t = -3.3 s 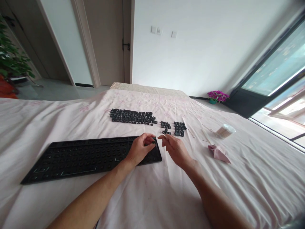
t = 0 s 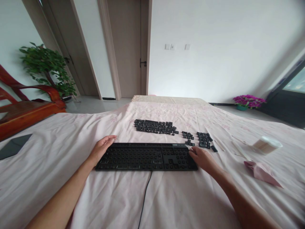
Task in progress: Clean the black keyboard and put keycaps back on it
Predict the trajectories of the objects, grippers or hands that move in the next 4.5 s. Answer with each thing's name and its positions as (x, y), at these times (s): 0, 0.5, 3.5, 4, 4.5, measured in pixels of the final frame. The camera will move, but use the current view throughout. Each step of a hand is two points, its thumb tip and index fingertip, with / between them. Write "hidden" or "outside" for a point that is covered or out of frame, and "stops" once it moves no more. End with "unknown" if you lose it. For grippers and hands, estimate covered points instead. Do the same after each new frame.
right hand: (190, 151)/(192, 155) (191, 150)/(194, 156) (230, 151)/(227, 149) (250, 160)/(248, 160) unknown

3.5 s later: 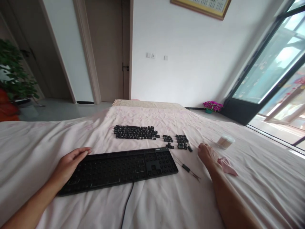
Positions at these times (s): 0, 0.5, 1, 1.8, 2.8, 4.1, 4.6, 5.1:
pink cleaning cloth: (227, 167) hidden hidden (85, 168) hidden hidden hidden hidden
wire keycap puller: (186, 169) (186, 169) (186, 169) (186, 169) (186, 169) (211, 182) (210, 166) (209, 154)
right hand: (203, 149)/(201, 148) (216, 155)/(215, 155) unknown

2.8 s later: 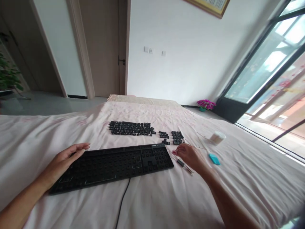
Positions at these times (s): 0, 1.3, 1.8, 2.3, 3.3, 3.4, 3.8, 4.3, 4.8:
wire keycap puller: (181, 163) (202, 176) (202, 161) (201, 150) stops
left hand: (84, 150)/(88, 145) (116, 148)/(117, 148) (115, 147)/(116, 146) (117, 148)/(119, 150) (119, 145)/(118, 150) (119, 145)/(118, 150) (118, 144)/(116, 149) stops

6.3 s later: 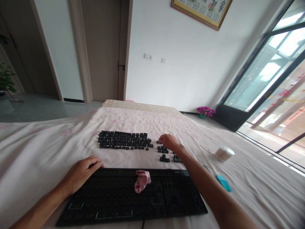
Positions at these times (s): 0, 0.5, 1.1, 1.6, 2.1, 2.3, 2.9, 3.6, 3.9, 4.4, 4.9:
right hand: (160, 141)/(160, 141) (162, 142)/(160, 140) (166, 145)/(164, 145) (165, 141)/(163, 140) (161, 143)/(161, 143) (161, 142)/(161, 142) (162, 140)/(161, 141) (161, 146)/(159, 146) (161, 144)/(159, 143) (163, 145)/(162, 145) (165, 143)/(164, 142)

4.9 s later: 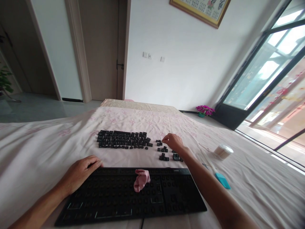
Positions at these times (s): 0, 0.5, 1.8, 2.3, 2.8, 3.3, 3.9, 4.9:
right hand: (164, 142)/(163, 141) (166, 143)/(165, 143) (162, 147)/(163, 146) (163, 145)/(163, 145) (167, 147)/(166, 146) (165, 148)/(165, 148) (165, 154)/(164, 153) (160, 155)/(161, 154)

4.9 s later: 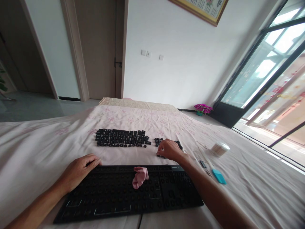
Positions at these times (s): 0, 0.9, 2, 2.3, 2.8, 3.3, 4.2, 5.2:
right hand: (159, 153)/(159, 152) (163, 153)/(162, 152) (167, 150)/(166, 149) (169, 145)/(168, 146) (176, 139)/(175, 139) (175, 145)/(174, 145) (171, 140)/(170, 138) (172, 139)/(171, 138)

